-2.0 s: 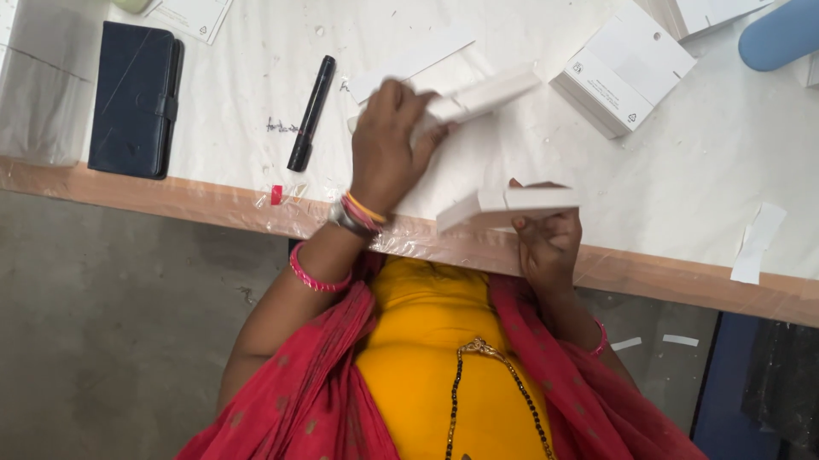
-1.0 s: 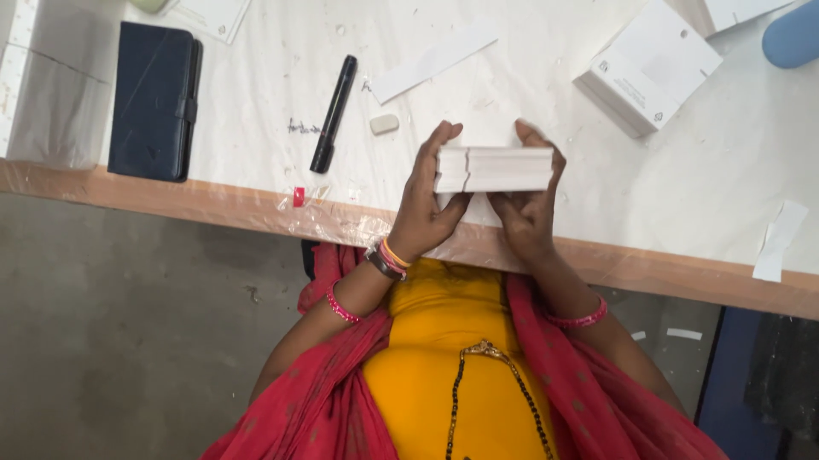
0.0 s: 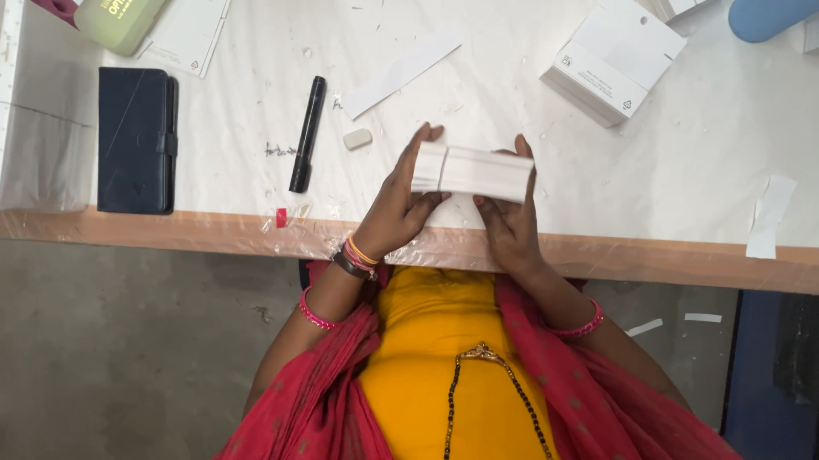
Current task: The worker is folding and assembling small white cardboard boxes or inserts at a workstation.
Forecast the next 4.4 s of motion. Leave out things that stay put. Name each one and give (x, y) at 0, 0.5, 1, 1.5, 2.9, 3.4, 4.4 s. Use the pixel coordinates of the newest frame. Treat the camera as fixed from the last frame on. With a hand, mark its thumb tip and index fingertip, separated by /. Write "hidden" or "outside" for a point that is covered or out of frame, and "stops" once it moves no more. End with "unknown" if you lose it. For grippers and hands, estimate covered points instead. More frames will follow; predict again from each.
stack of white cards: (472, 172) (472, 167) (480, 155) (467, 152) (395, 43) (400, 40) (395, 51)
stack of white printed cards: (614, 60) (614, 60) (614, 60) (614, 60) (594, 60) (596, 91) (619, 94)
left hand: (440, 192)/(420, 120) (429, 183)/(420, 127) (452, 184)/(434, 107) (441, 176)/(443, 118) (382, 45)/(357, 59) (490, 146)/(467, 72) (371, 36)/(325, 22)
right hand: (476, 197)/(517, 144) (476, 196)/(518, 151) (524, 180)/(538, 117) (491, 180)/(495, 145) (570, 114)/outside (607, 129)/(604, 54) (429, 56)/(459, 31)

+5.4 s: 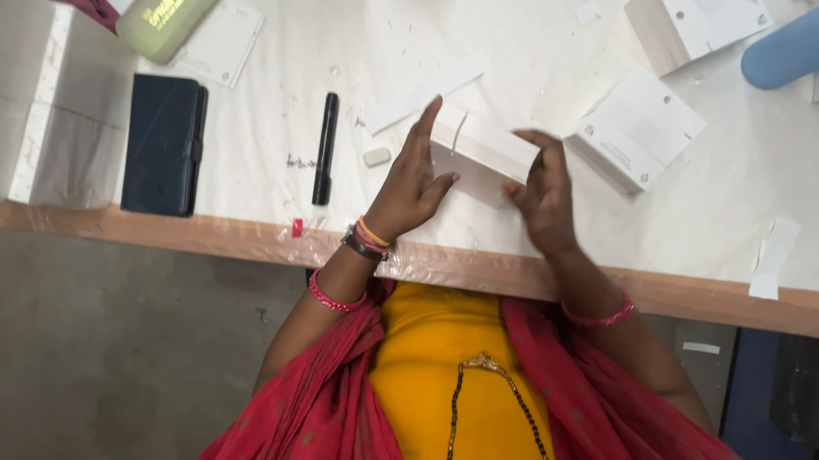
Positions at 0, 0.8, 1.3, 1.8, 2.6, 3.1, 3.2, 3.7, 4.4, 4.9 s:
left hand: (454, 172)/(438, 100) (478, 200)/(480, 157) (485, 208)/(472, 166) (482, 213)/(466, 171) (496, 224)/(468, 163) stops

